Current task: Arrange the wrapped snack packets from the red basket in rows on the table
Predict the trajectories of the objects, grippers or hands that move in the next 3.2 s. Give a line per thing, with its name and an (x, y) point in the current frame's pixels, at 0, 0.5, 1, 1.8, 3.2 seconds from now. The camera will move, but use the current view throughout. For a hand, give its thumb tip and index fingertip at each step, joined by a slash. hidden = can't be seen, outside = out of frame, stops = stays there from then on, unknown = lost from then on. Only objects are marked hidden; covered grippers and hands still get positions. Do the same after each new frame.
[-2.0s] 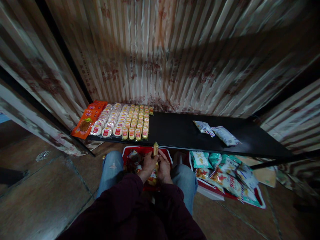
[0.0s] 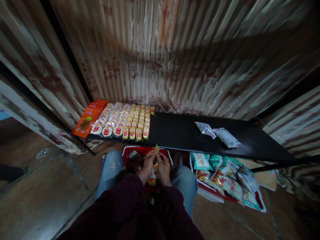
small yellow wrapped cake with red label: (156, 151) (159, 149) (158, 146) (159, 134) (157, 122)
left hand: (156, 155)/(156, 151) (157, 156)/(159, 150) (157, 153)/(157, 149) (155, 140)/(157, 136) (157, 127)/(158, 125)
right hand: (158, 155)/(158, 153) (159, 153)/(158, 151) (160, 150)/(161, 148) (161, 136)/(161, 136) (159, 126)/(159, 126)

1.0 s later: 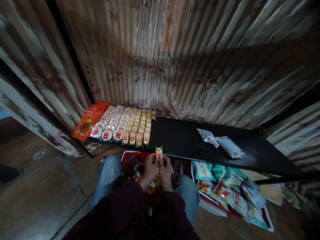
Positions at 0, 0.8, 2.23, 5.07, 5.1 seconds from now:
small yellow wrapped cake with red label: (159, 153) (160, 140) (158, 128) (155, 121) (155, 121)
left hand: (157, 160)/(158, 156) (155, 147)/(158, 142) (158, 133)/(159, 130) (168, 127)/(166, 124) unknown
right hand: (161, 158)/(161, 155) (162, 143)/(161, 142) (160, 132)/(160, 131) unknown

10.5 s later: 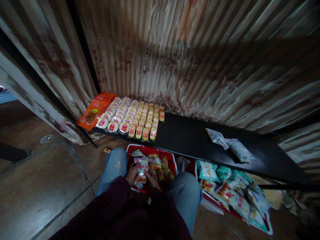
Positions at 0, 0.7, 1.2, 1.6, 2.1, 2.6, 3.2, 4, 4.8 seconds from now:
white snack bag with striped edges: (141, 171) (144, 168) (143, 164) (150, 163) stops
left hand: (141, 162)/(140, 162) (139, 160)/(139, 162) (138, 164)/(136, 161) (138, 167)/(139, 165) (143, 171)/(144, 169) (142, 165)/(141, 163) (146, 171)/(144, 169) (148, 173)/(145, 172) (147, 171)/(143, 170)
right hand: (145, 170)/(143, 166) (147, 169)/(147, 168) (144, 171)/(146, 168) (149, 176)/(154, 168) unknown

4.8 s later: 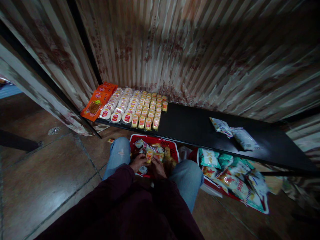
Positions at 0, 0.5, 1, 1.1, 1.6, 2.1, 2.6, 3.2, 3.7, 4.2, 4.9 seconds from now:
left hand: (150, 158)/(146, 158) (150, 158)/(146, 156) (149, 157)/(146, 157) (149, 158)/(146, 157) (149, 159)/(147, 157) (149, 160)/(150, 156) (149, 160)/(150, 156) (149, 159)/(149, 156) (150, 161)/(150, 158) (150, 161)/(150, 158) (152, 160)/(152, 154)

